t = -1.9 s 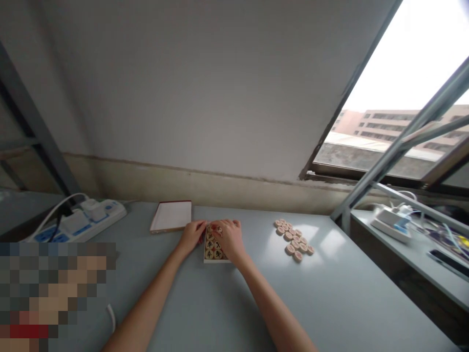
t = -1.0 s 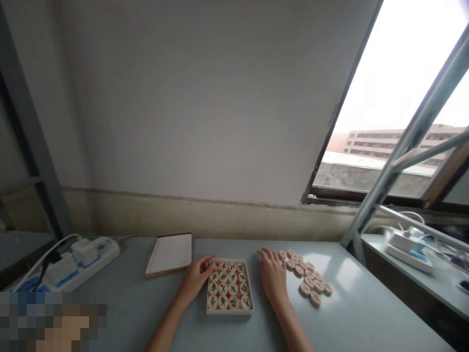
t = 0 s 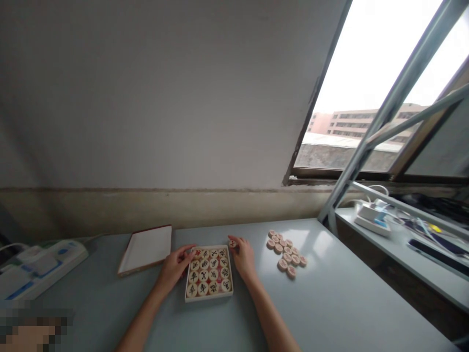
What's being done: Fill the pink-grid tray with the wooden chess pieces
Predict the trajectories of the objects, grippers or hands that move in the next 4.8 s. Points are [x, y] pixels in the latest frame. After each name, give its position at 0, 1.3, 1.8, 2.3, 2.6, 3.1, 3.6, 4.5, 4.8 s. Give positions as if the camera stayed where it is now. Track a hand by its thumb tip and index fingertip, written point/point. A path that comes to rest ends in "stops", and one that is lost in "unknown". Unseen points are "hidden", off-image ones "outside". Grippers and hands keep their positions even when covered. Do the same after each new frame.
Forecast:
round wooden chess piece: [232, 242] [231, 246] [235, 242] [220, 248] [209, 253] [210, 251] [211, 254] [211, 254] hidden
left hand: [195, 253]/[196, 248] [194, 252]/[197, 249] [193, 254]/[197, 249] [202, 264]/[204, 253] [202, 263]/[199, 250] [201, 262]/[199, 250] [203, 263]/[201, 249] [205, 267]/[202, 254] [206, 270]/[201, 254]
right hand: [237, 250]/[230, 238] [235, 250]/[228, 243] [240, 250]/[233, 244] [211, 260]/[206, 251] [212, 259]/[207, 253] [215, 261]/[210, 249] [215, 262]/[214, 244] [260, 246]/[260, 236] [270, 249]/[274, 236]

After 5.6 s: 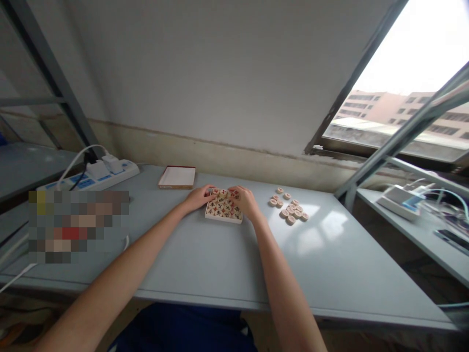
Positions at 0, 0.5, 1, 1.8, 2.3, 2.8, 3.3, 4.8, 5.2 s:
round wooden chess piece: [275, 199] [275, 199] [275, 199] [275, 199] [260, 196] [245, 192] [240, 195] hidden hidden
right hand: [230, 197]/[227, 189] [237, 197]/[239, 183] [239, 194]/[237, 181] [233, 193]/[229, 183] [273, 198]/[268, 196] [241, 193]/[241, 186] [239, 197]/[238, 189] [266, 189]/[267, 194] [271, 212]/[267, 208]

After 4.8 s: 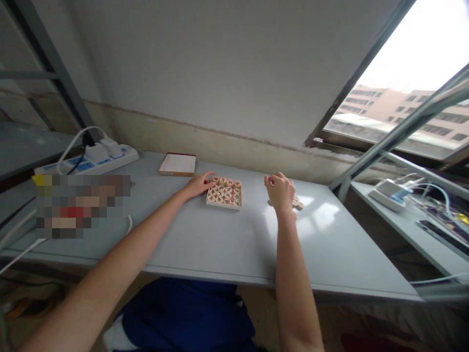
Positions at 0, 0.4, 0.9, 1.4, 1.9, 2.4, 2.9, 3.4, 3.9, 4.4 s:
round wooden chess piece: hidden [269, 198] [224, 179] [212, 183] hidden hidden hidden hidden hidden hidden
round wooden chess piece: [284, 209] [284, 209] [284, 209] [284, 209] [273, 200] [263, 192] [254, 185] [246, 185] [249, 184] [241, 186]
left hand: [215, 184]/[215, 175] [215, 184]/[214, 172] [214, 181]/[211, 169] [210, 178]/[212, 172] [212, 181]/[212, 172] [212, 181]/[214, 177] [206, 174]/[195, 183] [206, 181]/[196, 193] [210, 190]/[205, 194] [221, 189]/[216, 196]
right hand: [265, 179]/[266, 184] [268, 201]/[265, 197] [221, 183]/[218, 176] [213, 187]/[210, 180] [264, 203]/[274, 195] [259, 191]/[252, 185] [259, 190]/[255, 180] [249, 189]/[244, 184] [249, 185]/[247, 184] [241, 186]/[240, 184]

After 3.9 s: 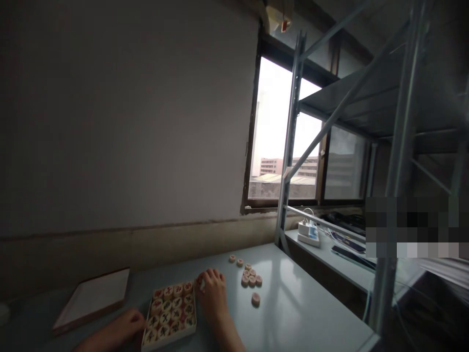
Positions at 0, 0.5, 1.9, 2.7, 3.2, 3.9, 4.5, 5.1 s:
round wooden chess piece: [200, 282] [189, 291] [181, 298] [186, 298] hidden hidden hidden hidden
left hand: [150, 319]/[142, 333] [166, 309]/[160, 326] [164, 313]/[156, 332] [164, 313]/[156, 332] [165, 314]/[156, 333] [168, 307]/[158, 329] [170, 309]/[156, 332] [177, 309]/[158, 325]
right hand: [201, 283]/[199, 282] [191, 290]/[189, 288] [185, 296]/[186, 296] [187, 296]/[187, 292] [200, 284]/[200, 282] [213, 293]/[209, 283] [196, 291]/[193, 284] [197, 294]/[195, 285]

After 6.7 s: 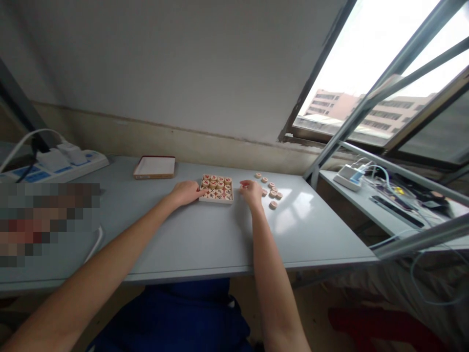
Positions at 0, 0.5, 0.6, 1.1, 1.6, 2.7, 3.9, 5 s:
round wooden chess piece: [243, 187] [230, 183] [229, 184] hidden hidden hidden hidden hidden
round wooden chess piece: hidden [276, 193] [276, 193] hidden hidden [242, 183] [224, 186] [214, 192]
right hand: [244, 187]/[242, 182] [229, 186]/[227, 180] [230, 186]/[228, 181] [262, 188]/[269, 182] [261, 189]/[264, 183] [241, 182]/[237, 179] [217, 181]/[217, 183] [212, 186]/[215, 191]

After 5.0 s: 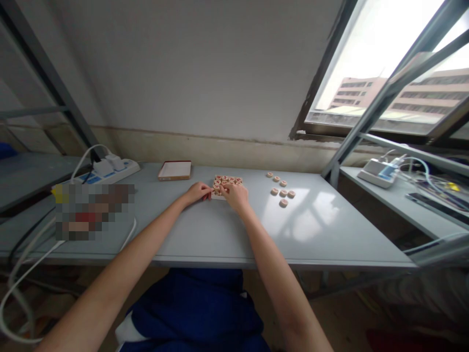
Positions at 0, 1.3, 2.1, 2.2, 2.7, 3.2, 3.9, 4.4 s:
round wooden chess piece: [274, 192] [237, 184] [227, 187] [227, 187] hidden hidden hidden hidden
round wooden chess piece: [270, 174] [270, 174] [270, 174] [270, 174] [270, 174] [263, 176] [253, 178] [231, 187]
right hand: [222, 185]/[225, 190] [235, 180]/[235, 176] [226, 186]/[225, 183] [227, 186]/[226, 183] [236, 180]/[236, 184] [268, 176]/[268, 171] [251, 181]/[250, 171] [230, 192]/[230, 183]

